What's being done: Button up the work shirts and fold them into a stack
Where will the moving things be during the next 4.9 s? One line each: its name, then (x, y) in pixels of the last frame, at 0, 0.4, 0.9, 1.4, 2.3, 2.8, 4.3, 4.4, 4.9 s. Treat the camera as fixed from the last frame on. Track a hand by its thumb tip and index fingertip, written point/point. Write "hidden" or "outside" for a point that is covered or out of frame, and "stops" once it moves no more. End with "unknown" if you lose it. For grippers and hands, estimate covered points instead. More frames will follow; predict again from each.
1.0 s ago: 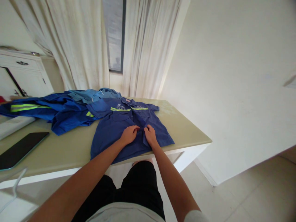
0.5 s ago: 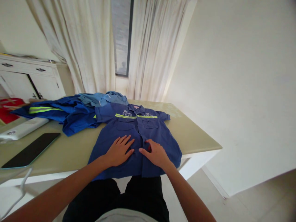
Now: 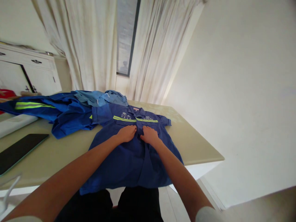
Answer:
left hand: (136, 130)/(137, 132) (133, 126)/(139, 126) (136, 122)/(138, 122) (138, 122)/(137, 121) (136, 124)/(137, 123) (137, 122)/(138, 122) (138, 121)/(136, 120) (137, 122)/(136, 120) (138, 123)/(140, 122)
right hand: (141, 136)/(142, 131) (140, 126)/(140, 125) (143, 122)/(142, 123) (140, 122)/(139, 122) (140, 123)/(139, 123) (140, 122)/(138, 124) (139, 122)/(139, 123) stops

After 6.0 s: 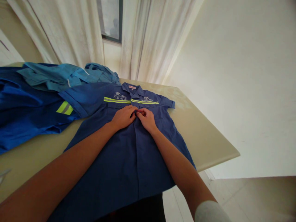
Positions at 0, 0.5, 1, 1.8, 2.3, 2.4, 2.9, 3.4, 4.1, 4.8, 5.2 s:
navy blue short-sleeved work shirt: (131, 136) (131, 135) (131, 130) stops
left hand: (134, 114)/(137, 113) (136, 109)/(136, 106) (135, 114)/(134, 115) (140, 124)/(139, 124) (137, 123)/(139, 123) (137, 122)/(139, 122) (135, 122)/(137, 122) (137, 121)/(136, 118) (135, 123)/(137, 124) (136, 124)/(134, 122) (137, 120)/(136, 121)
right hand: (137, 113)/(137, 113) (135, 126)/(138, 122) (142, 124)/(142, 117) (145, 118)/(143, 122) (142, 122)/(141, 121) (141, 122)/(141, 121) (141, 121)/(139, 124) (139, 124)/(139, 123) (138, 125)/(138, 125) (138, 120)/(138, 121) (140, 119)/(137, 120)

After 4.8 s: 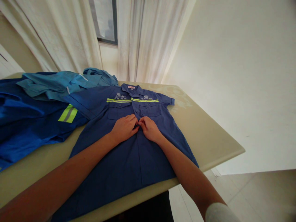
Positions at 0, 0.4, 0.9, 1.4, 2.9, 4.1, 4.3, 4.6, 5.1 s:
left hand: (137, 127)/(135, 125) (138, 123)/(137, 124) (138, 124)/(139, 124) (135, 128)/(136, 122) (141, 146)/(143, 144) (141, 142)/(141, 137) (140, 142)/(140, 136) (141, 143)/(144, 141) (140, 145)/(143, 140)
right hand: (140, 123)/(139, 124) (141, 121)/(138, 123) (141, 120)/(140, 121) (134, 139)/(140, 136) (148, 144)/(144, 139) (145, 147)/(144, 142) (145, 147)/(144, 144) (146, 146)/(146, 144) (144, 146)/(144, 144)

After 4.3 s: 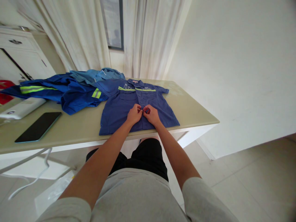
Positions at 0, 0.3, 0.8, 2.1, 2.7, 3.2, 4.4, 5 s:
navy blue short-sleeved work shirt: (138, 107) (138, 107) (139, 107) (139, 107) (138, 107) (137, 109) (139, 119) (138, 119)
left hand: (141, 111)/(141, 108) (142, 111)/(143, 110) (141, 112)/(143, 110) (143, 112)/(144, 112) (144, 111)/(144, 110) (137, 111)/(141, 109) (128, 119)/(126, 112) (103, 91)/(100, 91)
right hand: (144, 113)/(143, 111) (145, 112)/(145, 110) (144, 113)/(143, 111) (145, 110)/(144, 111) (145, 108)/(144, 110) (144, 123)/(144, 119) (138, 121)/(140, 113) (136, 108)/(136, 103)

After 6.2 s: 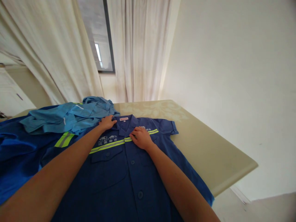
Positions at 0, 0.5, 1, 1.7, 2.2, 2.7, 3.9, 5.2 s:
navy blue short-sleeved work shirt: (132, 170) (133, 179) (132, 178) (132, 176) (132, 178) (133, 176) (133, 178) (132, 184)
left hand: (118, 120)/(116, 117) (121, 143)/(126, 136) (91, 136)/(92, 134) (88, 128)/(87, 125) (133, 139)/(134, 131) (136, 138)/(136, 131) (144, 133)/(144, 125) (98, 155)/(96, 148)
right hand: (130, 136)/(130, 136) (153, 118)/(148, 122) (142, 137)/(146, 125) (136, 133)/(140, 128) (150, 128)/(155, 127) (166, 124)/(174, 124) (151, 128)/(152, 124) (145, 132)/(146, 126)

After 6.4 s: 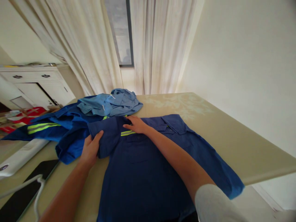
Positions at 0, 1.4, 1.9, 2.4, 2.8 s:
navy blue short-sleeved work shirt: (155, 163) (158, 165) (156, 166) (163, 156) (161, 161)
left hand: (103, 131)/(104, 129) (119, 160)/(118, 160) (126, 127)/(123, 131) (134, 117)/(129, 109) (124, 131)/(125, 126)
right hand: (124, 126)/(125, 119) (135, 115)/(138, 112) (179, 125)/(184, 128) (184, 114)/(187, 112) (207, 144)/(210, 137)

